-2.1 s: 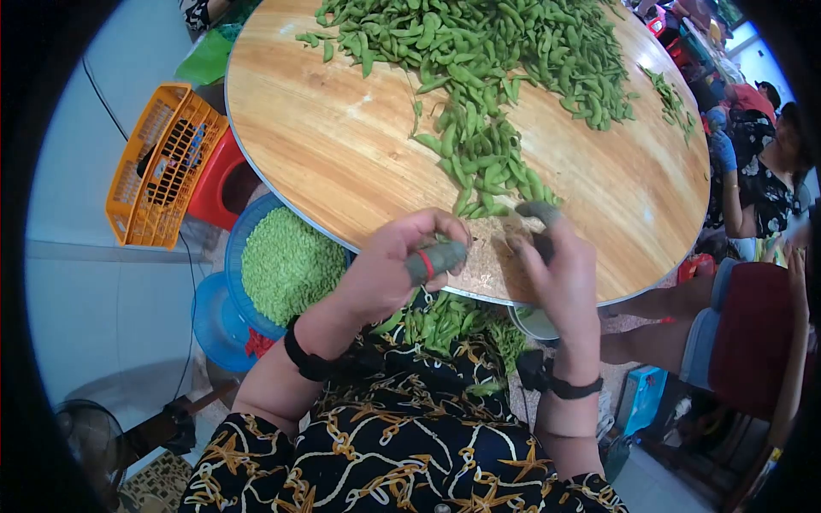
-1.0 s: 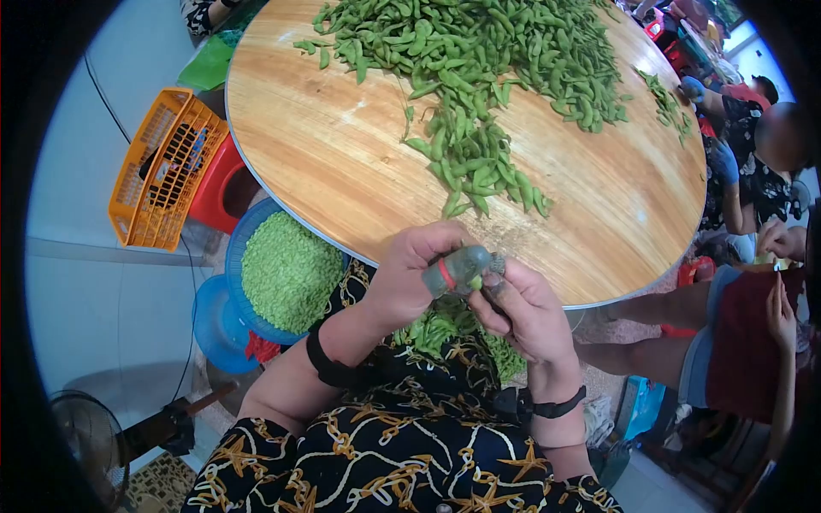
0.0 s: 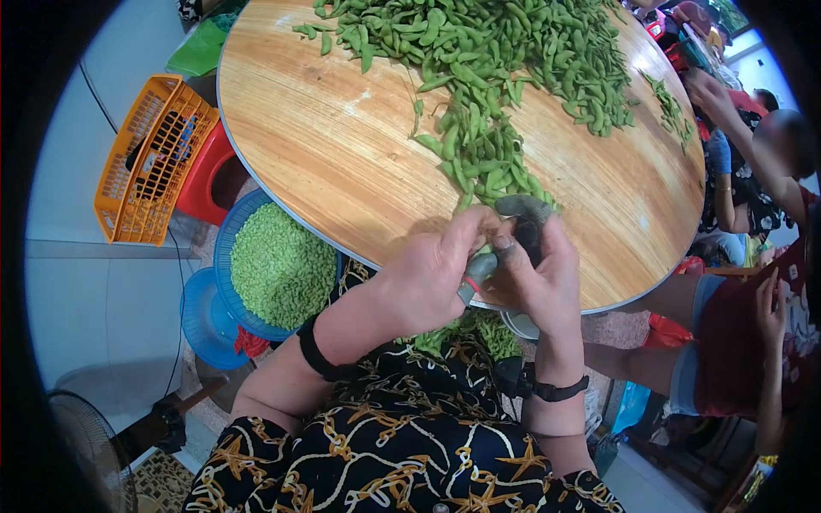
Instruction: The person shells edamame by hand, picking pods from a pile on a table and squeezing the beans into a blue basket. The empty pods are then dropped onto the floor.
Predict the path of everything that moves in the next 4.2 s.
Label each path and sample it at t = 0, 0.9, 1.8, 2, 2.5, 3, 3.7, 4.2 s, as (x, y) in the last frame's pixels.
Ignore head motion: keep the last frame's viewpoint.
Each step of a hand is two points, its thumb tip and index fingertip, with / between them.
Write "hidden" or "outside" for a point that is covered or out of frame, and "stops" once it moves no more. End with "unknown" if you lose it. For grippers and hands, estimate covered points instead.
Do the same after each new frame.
green edamame pod: hidden (552, 204) (494, 294) (497, 291) (468, 262) (443, 281) hidden hidden
green edamame pod: hidden hidden hidden hidden hidden (460, 212) (479, 258) (489, 279)
handful of shelled beans: hidden hidden hidden hidden (430, 267) (434, 255) (439, 239) hidden
left hand: (474, 271)/(492, 219) (503, 248)/(505, 227) (497, 281)/(498, 275) (491, 291)/(494, 280) (467, 274)/(462, 264) (435, 267)/(456, 270) (472, 244)/(476, 239) (481, 267)/(487, 260)
right hand: (499, 238)/(507, 217) (561, 220)/(566, 217) (510, 285)/(494, 301) (501, 289)/(492, 308) (480, 270)/(468, 288) (481, 230)/(490, 224) (502, 264)/(483, 277) (499, 276)/(481, 280)

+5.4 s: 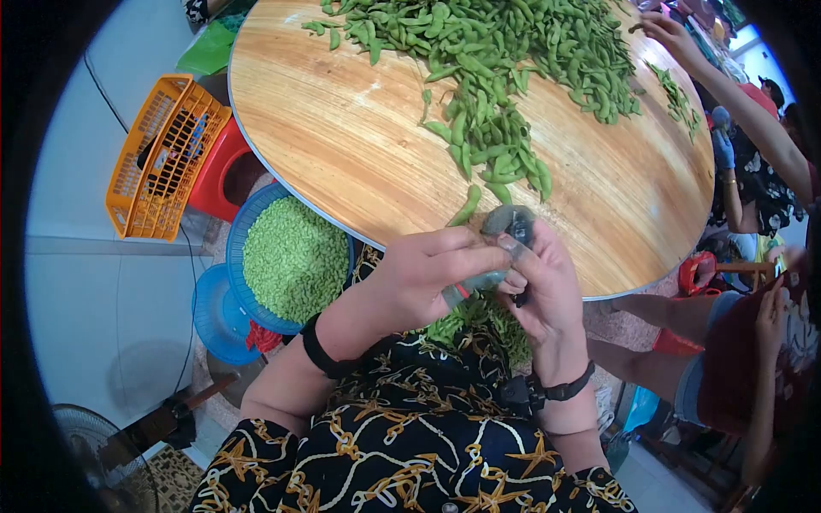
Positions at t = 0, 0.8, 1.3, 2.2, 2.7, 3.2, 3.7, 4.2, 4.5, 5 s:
green edamame pod: (467, 205) (473, 205) (488, 245) (490, 222) (488, 212) (485, 204) hidden hidden hidden hidden
green edamame pod: hidden hidden hidden hidden hidden hidden (499, 195) (508, 218) (513, 235) (513, 215)
handful of shelled beans: hidden hidden (441, 229) (470, 223) hidden hidden hidden hidden hidden hidden
left hand: (479, 273)/(496, 247) (472, 220)/(480, 206) (478, 231)/(472, 232) (506, 239)/(497, 216) (483, 211)/(499, 202) (474, 219)/(493, 189) (264, 226)/(248, 211) (482, 246)/(508, 225) (508, 230)/(520, 224) (508, 231)/(516, 219)
right hand: (507, 245)/(498, 221) (491, 227)/(485, 232) (510, 245)/(489, 260) (521, 243)/(508, 250) (482, 248)/(500, 243) (493, 227)/(500, 224) (512, 218)/(522, 206) (503, 240)/(507, 235) (550, 234)/(518, 222) (534, 244)/(506, 254)

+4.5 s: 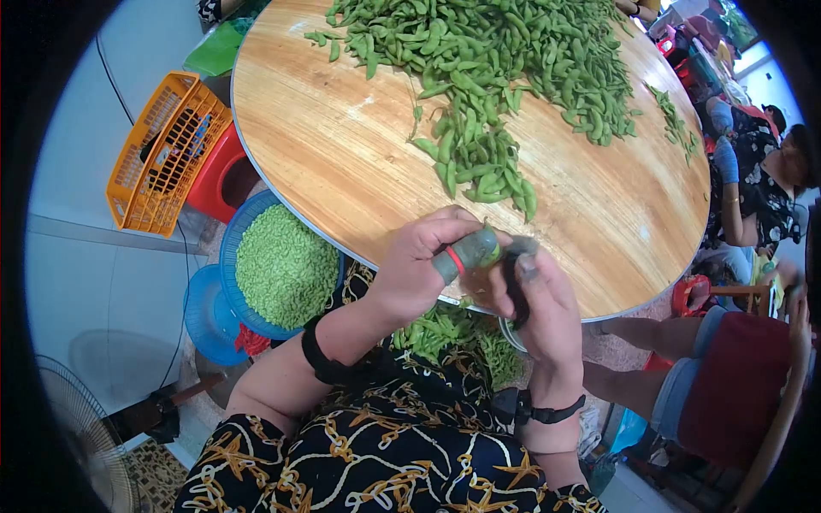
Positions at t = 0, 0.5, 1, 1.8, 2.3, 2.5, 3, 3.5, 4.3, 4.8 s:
green edamame pod: (491, 254) (493, 234) (477, 276) (513, 323) hidden hidden hidden hidden hidden hidden
green edamame pod: hidden hidden hidden (503, 223) (487, 227) (487, 258) (463, 287) (481, 252) (491, 298) hidden
green edamame pod: hidden hidden hidden (519, 218) (510, 224) (506, 227) (506, 227) (506, 227) (506, 227) (503, 256)
handful of shelled beans: hidden hidden hidden hidden hidden hidden hidden hidden (465, 262) (455, 281)
left hand: (485, 249)/(498, 244) (485, 250)/(494, 239) (471, 264)/(480, 263) (487, 281)/(506, 243) (495, 240)/(499, 230) (486, 241)/(489, 245) (469, 287)/(474, 279) (481, 266)/(484, 235) (483, 284)/(476, 273) (491, 289)/(503, 253)
right hand: (526, 255)/(496, 242) (510, 265)/(481, 273) (492, 271)/(475, 278) (527, 238)/(534, 233) (527, 249)/(498, 246) (519, 263)/(487, 269) (476, 289)/(461, 302) (487, 276)/(486, 280) (519, 278)/(509, 275) (508, 265)/(506, 260)

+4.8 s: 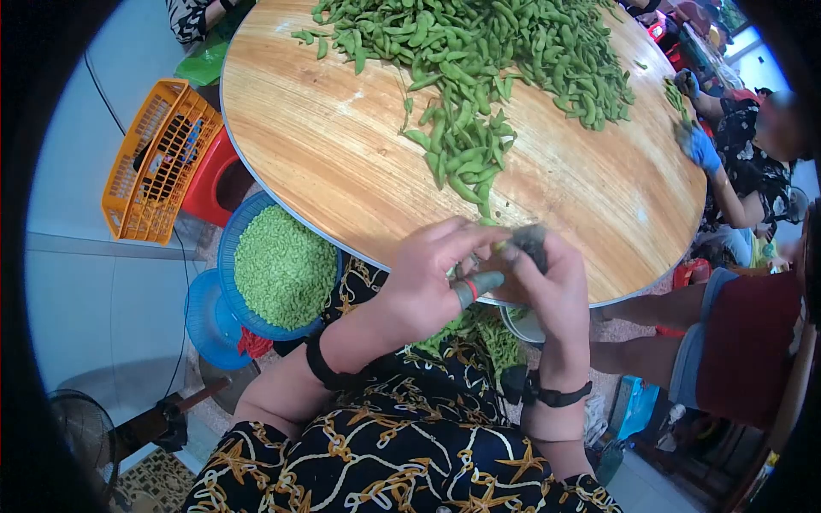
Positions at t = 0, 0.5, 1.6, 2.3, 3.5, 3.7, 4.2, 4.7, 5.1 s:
green edamame pod: (500, 244) (484, 268) (493, 259) hidden hidden hidden hidden hidden hidden
green edamame pod: hidden hidden hidden (482, 205) (482, 244) (477, 241) (475, 251) (472, 262) (477, 262)
handful of shelled beans: (453, 272) (438, 251) (461, 265) (419, 237) (436, 236) (432, 243) (446, 253) (425, 254) (425, 264)
left hand: (490, 278)/(501, 241) (478, 256)/(483, 253) (481, 271)/(494, 234) (453, 236)/(450, 222) (471, 244)/(470, 231) (471, 249)/(469, 239) (478, 280)/(480, 273) (466, 270)/(460, 247) (456, 300)/(499, 274)
right hand: (506, 253)/(504, 248) (514, 270)/(486, 281) (509, 251)/(499, 246) (489, 224)/(505, 217) (506, 256)/(481, 274) (497, 259)/(482, 283) (483, 278)/(469, 286) (484, 267)/(473, 273) (496, 260)/(486, 268)

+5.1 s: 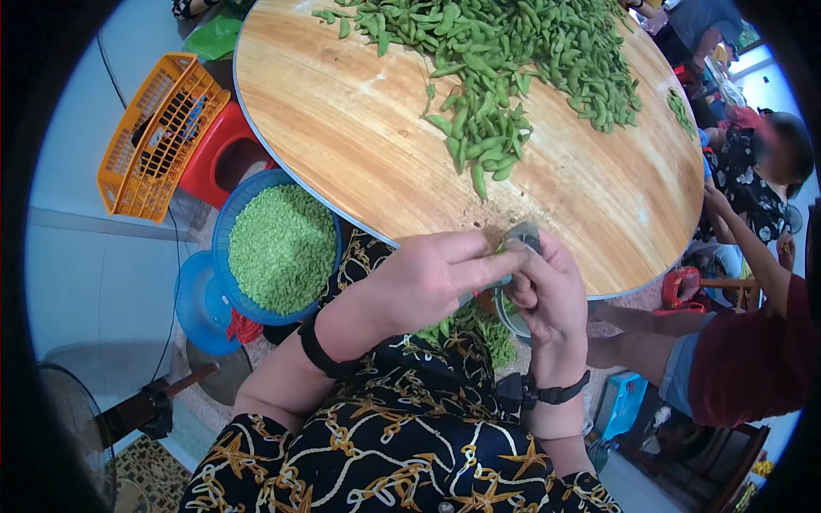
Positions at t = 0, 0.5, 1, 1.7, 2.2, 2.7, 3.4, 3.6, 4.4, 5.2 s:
green edamame pod: (478, 180) (478, 180) (478, 180) (494, 248) (486, 242) (483, 236) (494, 247) (496, 283) (495, 249) hidden
handful of shelled beans: (451, 243) (452, 256) (407, 221) (450, 256) (444, 240) (459, 245) (455, 256) (454, 260) hidden hidden
left hand: (478, 281)/(525, 256) (497, 263)/(495, 245) (419, 191)/(424, 192) (485, 263)/(499, 235) (484, 246)/(484, 238) (495, 259)/(492, 245) (490, 310)/(497, 295) (497, 287)/(487, 269) (266, 205)/(258, 186) (511, 208)/(512, 208)
right hand: (518, 243)/(508, 251) (511, 241)/(498, 245) (466, 260)/(475, 248) (520, 247)/(506, 253) (514, 262)/(492, 280) (500, 263)/(492, 270) (520, 261)/(510, 259) (521, 257)/(511, 260) (519, 190)/(535, 196) (540, 243)/(512, 258)

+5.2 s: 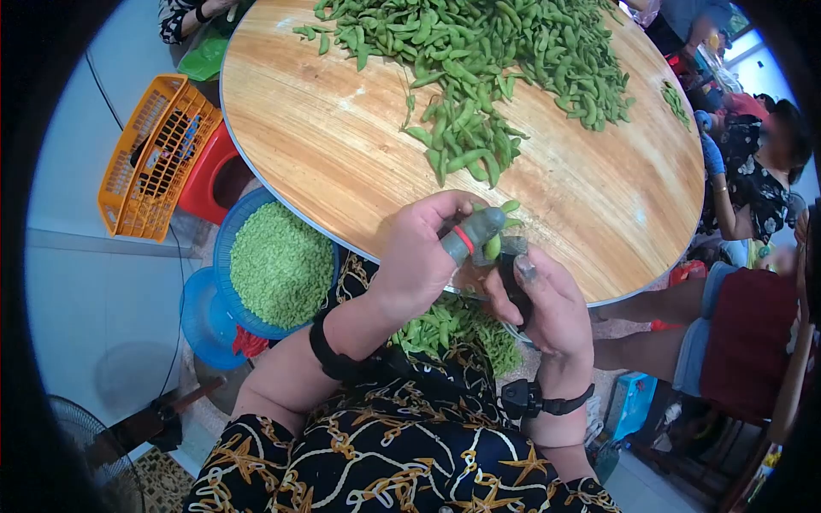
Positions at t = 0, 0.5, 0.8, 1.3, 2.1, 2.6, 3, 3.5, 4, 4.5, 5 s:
green edamame pod: (493, 246) (464, 250) (472, 256) (475, 257) (482, 261) hidden hidden hidden hidden hidden hidden
green edamame pod: (508, 208) (508, 208) (508, 208) (508, 208) (496, 215) (466, 227) (458, 231) (458, 245) (461, 244) (465, 242) (479, 273)
handful of shelled beans: hidden hidden hidden hidden (423, 231) (440, 232) (426, 247) (431, 258) (440, 259) (444, 256) (451, 271)
left hand: (489, 221)/(492, 221) (485, 278)/(480, 272) (473, 274)/(475, 250) (469, 283)/(477, 255) (457, 241)/(462, 214) (478, 248)/(480, 237) (480, 251)/(452, 256) (479, 261)/(458, 259) (486, 270)/(471, 246) (484, 273)/(475, 238) (479, 292)/(483, 226)
right hand: (522, 256)/(494, 272) (480, 280)/(474, 297) (487, 276)/(481, 287) (477, 277)/(479, 270) (518, 214)/(521, 198) (503, 266)/(484, 289) (495, 271)/(480, 299) (495, 277)/(477, 296) (489, 280)/(480, 280) (494, 275)/(493, 275) (501, 275)/(501, 246)

